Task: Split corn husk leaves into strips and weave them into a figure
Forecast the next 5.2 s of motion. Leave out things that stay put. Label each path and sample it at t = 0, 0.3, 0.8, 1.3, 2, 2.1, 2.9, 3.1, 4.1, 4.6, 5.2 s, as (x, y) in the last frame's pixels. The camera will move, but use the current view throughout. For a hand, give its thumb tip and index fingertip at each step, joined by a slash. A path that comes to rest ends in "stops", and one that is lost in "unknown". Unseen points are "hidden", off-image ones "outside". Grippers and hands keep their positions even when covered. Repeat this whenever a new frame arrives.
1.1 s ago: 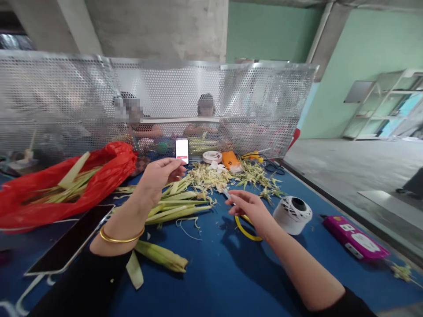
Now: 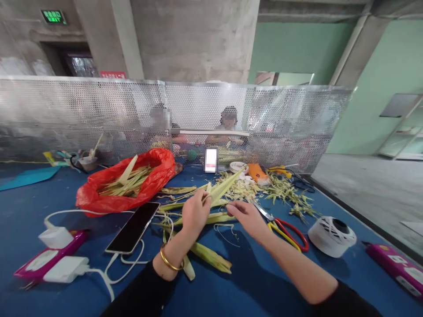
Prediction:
pale green corn husk leaf: (219, 189) (232, 199) (234, 203) (221, 195) (231, 209) (235, 209) (229, 219) (230, 217) (230, 195) (218, 194) (215, 200)
crumpled white tissue: (246, 180) (246, 180) (246, 180) (245, 176) (247, 179) (221, 222) (232, 206) (235, 203) (216, 211) (213, 240) (241, 190)
left hand: (208, 197)/(209, 200) (223, 205)/(225, 214) (230, 213)/(232, 219) (214, 202)/(217, 203) (227, 213)/(230, 216) (225, 217)/(230, 217) (228, 222)/(231, 230) (227, 224)/(227, 236) (223, 210)/(223, 212) (216, 203)/(218, 208) (218, 204)/(219, 200)
right hand: (226, 206)/(227, 213) (227, 205)/(228, 209) (232, 210)/(231, 213) (245, 176)/(243, 175) (250, 181)/(248, 177) (230, 214)/(225, 211) (239, 204)/(237, 204) (242, 201)/(240, 201) (225, 208)/(221, 207) (213, 232)/(212, 235) (242, 190)/(241, 192)

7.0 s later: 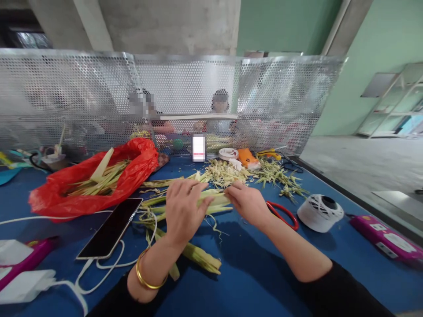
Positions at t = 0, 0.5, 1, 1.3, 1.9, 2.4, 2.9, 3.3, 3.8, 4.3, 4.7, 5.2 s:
scissors with red and yellow handles: (275, 210) (265, 206) (275, 198) (266, 194) (256, 206) (256, 206) (266, 207) stops
pale green corn husk leaf: (215, 199) (204, 194) (201, 185) (214, 174) (215, 180) (215, 172) (229, 199) (206, 186) (224, 189) stops
left hand: (208, 195)/(205, 189) (199, 196)/(199, 200) (199, 189)/(196, 196) (210, 176)/(208, 184) (220, 180)/(218, 187) (214, 173)/(210, 176) (229, 195)/(224, 198) (224, 195)/(221, 197) (228, 201)/(229, 202) (229, 199)/(229, 200) (229, 200)/(227, 201) (224, 200)/(223, 199)
right hand: (227, 194)/(225, 196) (276, 215)/(271, 209) (271, 204)/(260, 191) (252, 198)/(252, 190) (243, 205)/(243, 197) (256, 208)/(256, 199) (235, 201)/(238, 203) (223, 198)/(228, 208) (227, 198)/(229, 202) (227, 197)/(229, 205) (226, 199)/(230, 209) (224, 201)/(225, 207)

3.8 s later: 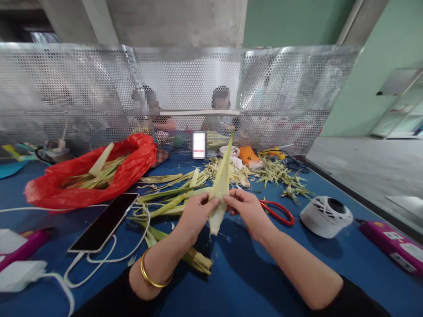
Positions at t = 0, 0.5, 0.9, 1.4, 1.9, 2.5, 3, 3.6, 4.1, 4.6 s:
pale green corn husk leaf: (220, 187) (220, 185) (219, 185) (218, 186) (212, 185) (210, 180) (210, 187) (213, 197) (207, 196) (219, 208)
thin corn husk strip: hidden hidden hidden hidden hidden hidden hidden (227, 231) (239, 225) (230, 231)
left hand: (224, 200)/(225, 201) (225, 198)/(225, 199) (224, 199)/(223, 199) (220, 198)/(219, 198) (216, 197)/(216, 199) (213, 196)/(211, 201) (215, 197)/(215, 199) (220, 197)/(220, 201) (212, 192)/(213, 202) (225, 201)/(222, 213)
right hand: (223, 196)/(225, 201) (222, 195)/(224, 204) (221, 198)/(225, 208) (218, 200)/(220, 206) (213, 206)/(217, 212) (217, 201)/(218, 211) (219, 197)/(223, 206) (222, 202)/(226, 210) (225, 203)/(228, 210) (229, 197)/(233, 202)

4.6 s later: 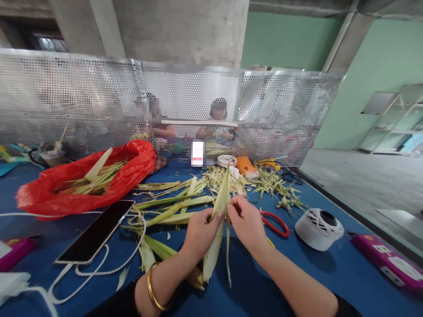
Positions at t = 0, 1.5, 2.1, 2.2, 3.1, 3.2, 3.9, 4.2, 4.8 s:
pale green corn husk leaf: (217, 217) (202, 236) (217, 217) (216, 218) (216, 205) (214, 205) (211, 206) (208, 202) (207, 205)
thin corn husk strip: (228, 242) (235, 234) (234, 250) stops
left hand: (223, 211)/(220, 223) (205, 195)/(208, 204) (222, 208)/(219, 214) (222, 207)/(220, 213) (218, 206)/(217, 212) (215, 205)/(215, 211) (208, 204)/(206, 213) (205, 201)/(205, 208) (209, 203)/(208, 210)
right hand: (228, 207)/(231, 212) (230, 205)/(234, 210) (218, 210)/(222, 216) (218, 211)/(222, 218) (220, 211)/(223, 219) (220, 210)/(223, 218) (212, 221)/(218, 223) (212, 223)/(219, 225) (219, 214)/(224, 220)

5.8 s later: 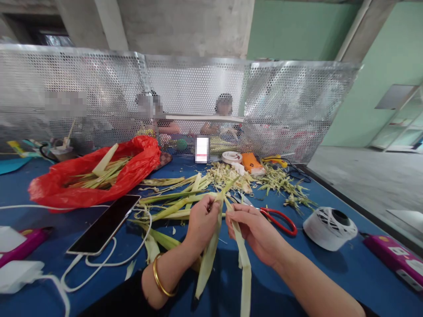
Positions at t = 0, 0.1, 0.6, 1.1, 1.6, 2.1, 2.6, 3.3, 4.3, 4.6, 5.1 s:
pale green corn husk leaf: (213, 231) (213, 230) (210, 233) (213, 230) (227, 222) (227, 217) (223, 206) (209, 204) (208, 203) (211, 207) (218, 207)
long corn husk strip: (241, 245) (240, 244) (283, 223) (231, 252) stops
corn husk strip: hidden hidden hidden hidden hidden hidden hidden (253, 232) (349, 198) (285, 191) (248, 242)
left hand: (219, 201)/(219, 209) (218, 200)/(218, 208) (213, 200)/(212, 209) (219, 199)/(217, 207) (235, 209)/(226, 214) (229, 205)/(226, 211) (227, 202)/(223, 209) (214, 197)/(213, 204) (213, 198)/(210, 207) (216, 198)/(213, 205) (223, 200)/(222, 206)
right hand: (228, 214)/(232, 222) (227, 216)/(231, 225) (284, 256)/(279, 265) (225, 208)/(232, 216) (228, 209)/(235, 217) (225, 207)/(227, 214) (227, 209)/(225, 213) (248, 218)/(248, 228) (370, 230)/(350, 251) (261, 199)/(266, 203) (240, 202)/(243, 204)

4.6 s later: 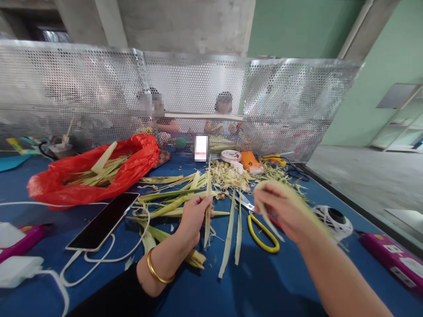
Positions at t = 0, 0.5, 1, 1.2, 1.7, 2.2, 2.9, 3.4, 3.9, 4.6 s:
pale green corn husk leaf: (208, 204) (215, 205) (223, 203) (224, 203) (228, 204) (230, 204) (221, 194) (197, 182) (205, 167) (216, 208)
corn husk strip: (281, 189) (244, 239) (244, 239) (244, 239) (244, 239) (244, 239) (244, 239) (244, 239) (244, 239) hidden
narrow corn husk strip: hidden hidden hidden hidden hidden hidden hidden (279, 200) (284, 176) (237, 237)
left hand: (214, 196)/(211, 203) (220, 198)/(220, 204) (224, 198)/(223, 206) (229, 205)/(223, 211) (228, 204)/(225, 210) (234, 210)/(230, 215) (226, 201)/(224, 208) (198, 186)/(197, 191) (204, 167)/(204, 170) (211, 179)/(219, 182)
right hand: (257, 197)/(262, 201) (237, 200)/(240, 202) (227, 211)/(230, 220) (227, 209)/(229, 221) (227, 208)/(232, 217) (227, 210)/(231, 215) (237, 199)/(238, 203) (271, 183)/(276, 186) (288, 175)/(287, 177) (219, 215)/(223, 224)

